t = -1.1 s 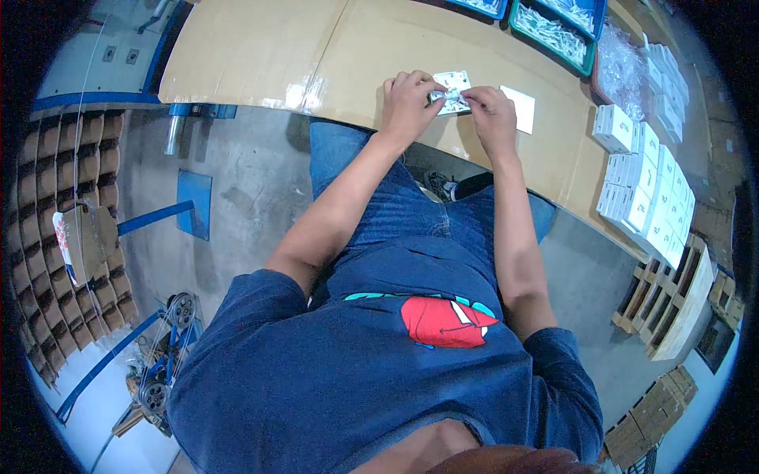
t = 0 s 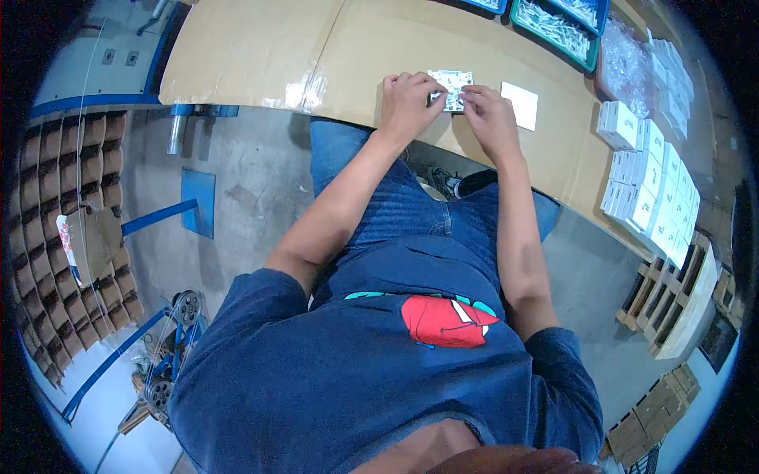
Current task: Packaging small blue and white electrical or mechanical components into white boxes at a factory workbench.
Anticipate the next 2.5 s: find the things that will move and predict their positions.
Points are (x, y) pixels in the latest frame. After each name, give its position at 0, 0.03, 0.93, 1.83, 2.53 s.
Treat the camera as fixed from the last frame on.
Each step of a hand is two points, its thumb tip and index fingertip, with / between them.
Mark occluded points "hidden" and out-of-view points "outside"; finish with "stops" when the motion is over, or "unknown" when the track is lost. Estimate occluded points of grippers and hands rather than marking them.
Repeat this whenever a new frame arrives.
left hand: (444, 98)/(443, 94) (445, 98)/(443, 93) (452, 104)/(441, 95) (449, 107)/(441, 78) (446, 116)/(431, 65)

